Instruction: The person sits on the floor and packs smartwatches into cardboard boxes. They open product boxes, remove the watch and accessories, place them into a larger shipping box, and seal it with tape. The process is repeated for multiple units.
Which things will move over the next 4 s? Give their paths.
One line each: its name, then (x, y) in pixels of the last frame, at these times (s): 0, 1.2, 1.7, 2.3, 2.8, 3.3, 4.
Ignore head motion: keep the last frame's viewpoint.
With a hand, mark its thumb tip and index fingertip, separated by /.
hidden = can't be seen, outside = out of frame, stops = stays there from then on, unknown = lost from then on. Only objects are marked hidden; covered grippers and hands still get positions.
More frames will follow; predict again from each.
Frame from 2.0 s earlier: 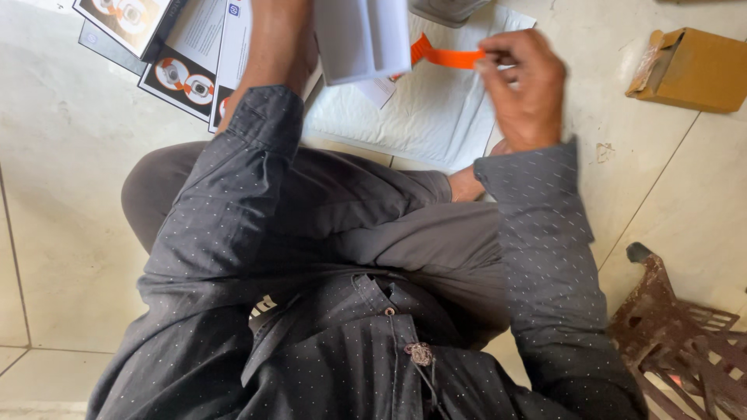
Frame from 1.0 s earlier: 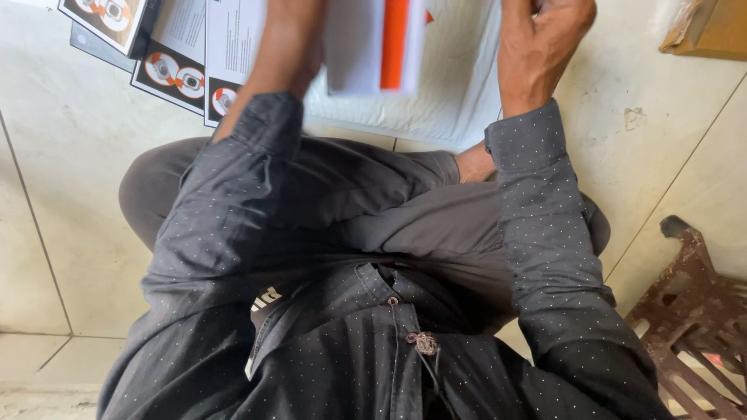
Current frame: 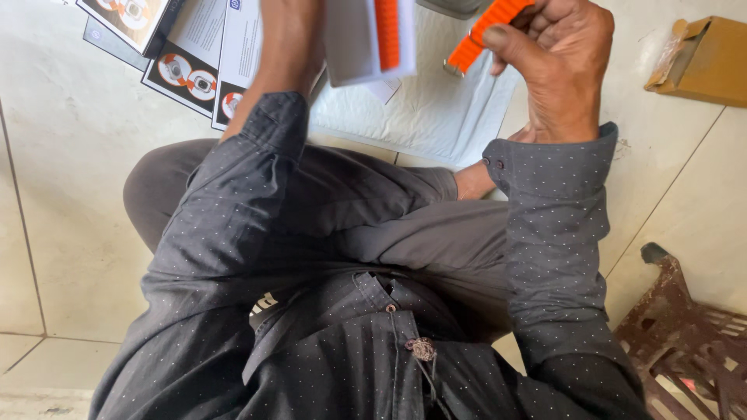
white smartwatch box tray: (368, 18) hidden hidden (360, 21) (379, 26) (397, 35) (436, 47)
orange watch strap with buckle: (484, 31) hidden hidden (384, 22) (404, 39) (416, 48) (462, 90)
white charging cable: hidden (426, 10) (398, 15) (479, 4) (444, 39) (458, 30) (451, 40)
right hand: (487, 33)/(496, 11) (422, 7)/(418, 11) (396, 11)/outside (512, 2)/(512, 8) (452, 40)/(455, 30) (446, 42)/(475, 13) (438, 44)/(466, 33)

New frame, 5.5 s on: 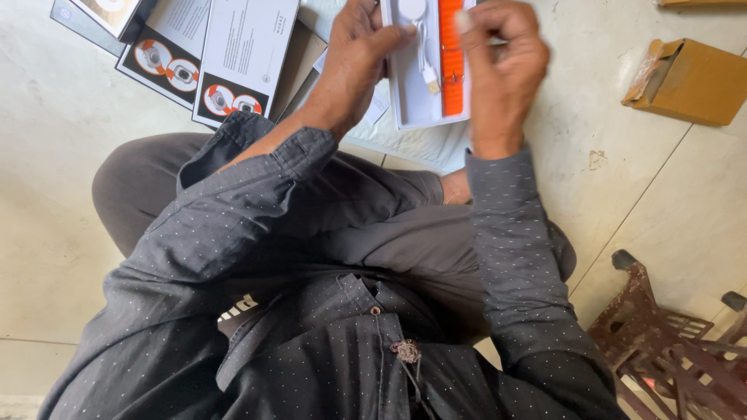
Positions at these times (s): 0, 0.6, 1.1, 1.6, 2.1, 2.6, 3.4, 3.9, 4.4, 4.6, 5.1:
white smartwatch box tray: (426, 41) (388, 19) (357, 1) (389, 18) (412, 18) (409, 14) (411, 18) (431, 54) (486, 32) (476, 74) (470, 68)
orange watch strap with buckle: (452, 56) (415, 26) (385, 2) (410, 38) (438, 31) outside (439, 23) (432, 97) (452, 74) (446, 110) (443, 98)
white charging cable: (420, 41) (374, 16) outside (371, 24) (403, 27) (410, 54) hidden hidden (437, 17) (432, 57) (428, 47)
white smartwatch leaflet: (373, 107) (347, 71) (497, 37) (511, 34) outside (438, 18) (405, 36) (407, 70) (466, 29) (462, 74) (471, 68)
smartwatch box with white printed back: (245, 49) (245, 49) (245, 49) (245, 49) (245, 49) (245, 49) (245, 49) (245, 49) (245, 49) (262, 11) (257, 14)
right hand: (460, 22)/(473, 35) (353, 100)/(376, 80) (506, 37)/(507, 36) (515, 15)/outside (532, 13)/outside (439, 51)/(469, 29) (418, 56)/(436, 88) (429, 54)/(435, 34) (485, 44)/(478, 40) (480, 83)/(469, 76) (473, 73)/(464, 69)

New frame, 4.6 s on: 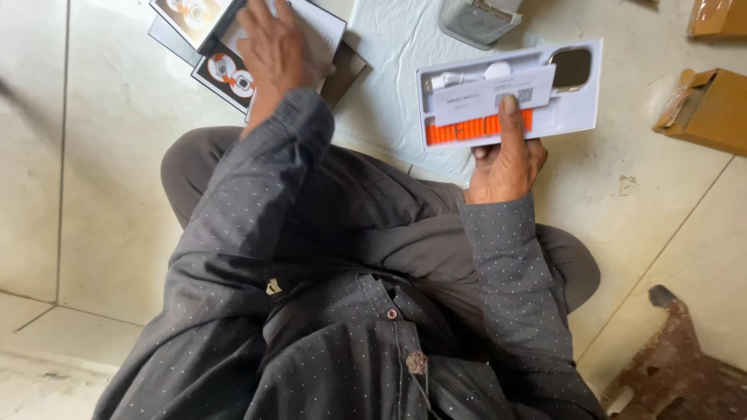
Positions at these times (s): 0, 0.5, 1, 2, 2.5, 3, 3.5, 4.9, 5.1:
white smartwatch box tray: (511, 93) (506, 87) (504, 92) (479, 98) (489, 106) (491, 114) (457, 100) (445, 116) (443, 131)
orange watch strap with buckle: (479, 127) (478, 115) (476, 115) (462, 132) (462, 131) hidden hidden hidden hidden
white charging cable: (467, 77) (464, 66) (452, 72) (402, 123) hidden hidden hidden hidden hidden
white smartwatch leaflet: (493, 94) (486, 83) (484, 83) (456, 105) (459, 103) hidden hidden hidden hidden
black smartwatch box lid: hidden hidden hidden (365, 30) (452, 79) (481, 98) (441, 85) (415, 106) (417, 123)
smartwatch box with white printed back: (309, 41) (283, 34) (291, 34) (312, 16) stops
left hand: (329, 69)/(283, 14) (332, 57)/(329, 53) (348, 66)/(353, 57) outside (485, 79)/(484, 23) (483, 150)/(485, 42) (440, 130)/(461, 67) (457, 24)/(483, 22) (467, 71)/(491, 25)
right hand: (514, 103)/(505, 95) (508, 93)/(500, 88) (505, 91)/(498, 89) (478, 108)/(472, 92) (479, 104)/(473, 99) (507, 109)/(499, 77) (494, 102)/(474, 89) (468, 95)/(439, 103) (475, 97)/(439, 97)

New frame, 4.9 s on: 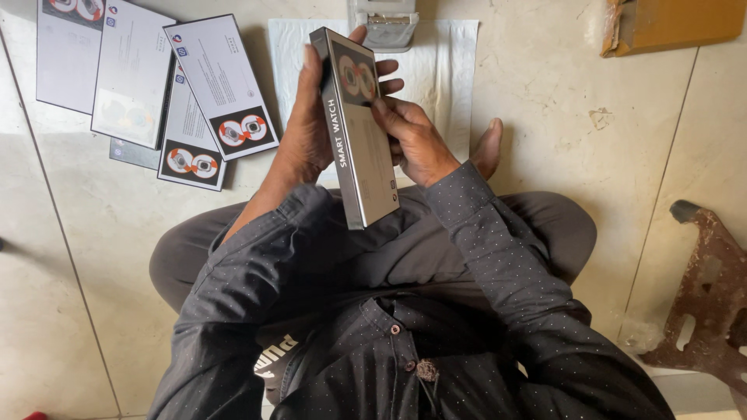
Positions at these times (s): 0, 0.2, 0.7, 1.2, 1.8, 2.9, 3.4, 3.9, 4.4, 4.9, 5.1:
white smartwatch box tray: (365, 126) (371, 140) (368, 128) (361, 97) (357, 88) hidden hidden hidden hidden hidden hidden
black smartwatch box lid: (335, 128) (343, 143) (339, 138) (339, 109) (341, 101) outside outside (711, 71) (450, 123) (485, 62) (502, 50)
brown cardboard shipping box: hidden hidden hidden hidden hidden (542, 27) (523, 43) (495, 69) (363, 111) (354, 102) (333, 100)
left hand: (315, 54)/(363, 33) (346, 87)/(370, 32) (350, 92)/(363, 20) (337, 56)/outside (336, 48)/(340, 3) (490, 54)/(522, 7) unknown
right hand: (382, 99)/(365, 114) (389, 98)/(365, 109) (386, 95)/(374, 116) outside outside (705, 77)/outside outside (744, 100)/outside (454, 159)/(431, 117) (489, 75)/(494, 39) (506, 69)/(509, 28)

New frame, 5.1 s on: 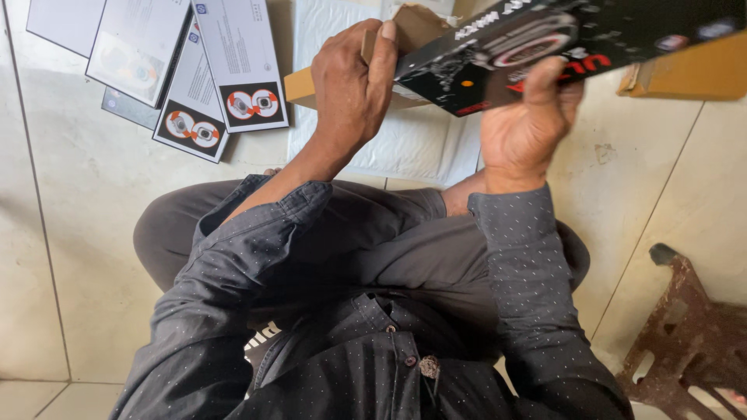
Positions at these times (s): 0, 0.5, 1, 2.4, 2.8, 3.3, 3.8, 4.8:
black smartwatch box lid: (549, 49) (526, 26) (457, 30) (411, 26) (409, 35) hidden hidden hidden
brown cardboard shipping box: (373, 68) (351, 64) (336, 64) (396, 81) (397, 78) (389, 82) (391, 93) (393, 91)
left hand: (389, 32)/(387, 51) outside/(368, 41) outside/(372, 26) (370, 10)/(373, 19) (373, 17)/outside (377, 21)/(377, 9) (416, 75)/outside (434, 93)/outside
right hand: (551, 68)/(558, 29) (515, 53)/(528, 20) (461, 55)/(492, 5) (437, 42)/(446, 14) (450, 29)/(443, 8) (430, 40)/(434, 21) (438, 32)/(423, 23) (414, 50)/(413, 35)

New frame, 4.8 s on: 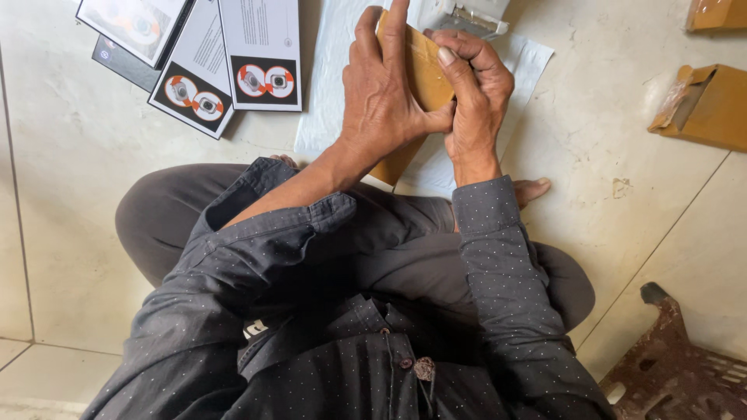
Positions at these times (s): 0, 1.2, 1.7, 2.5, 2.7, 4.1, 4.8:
brown cardboard shipping box: (418, 93) (401, 110) (406, 142) (412, 131) (404, 138) (457, 86) (470, 110)
left hand: (455, 101)/outside (403, 18)/(390, 20) (433, 91)/(423, 61) (432, 88)/(440, 48) (428, 91)/(436, 50) (437, 112)/(426, 88) (443, 138)/(444, 93)
right hand: (443, 56)/(444, 40) (441, 52)/(444, 35) (509, 55)/(507, 49) (467, 37)/(466, 50) (459, 49)/(454, 65) (458, 112)/(459, 125) (462, 110)/(461, 132)

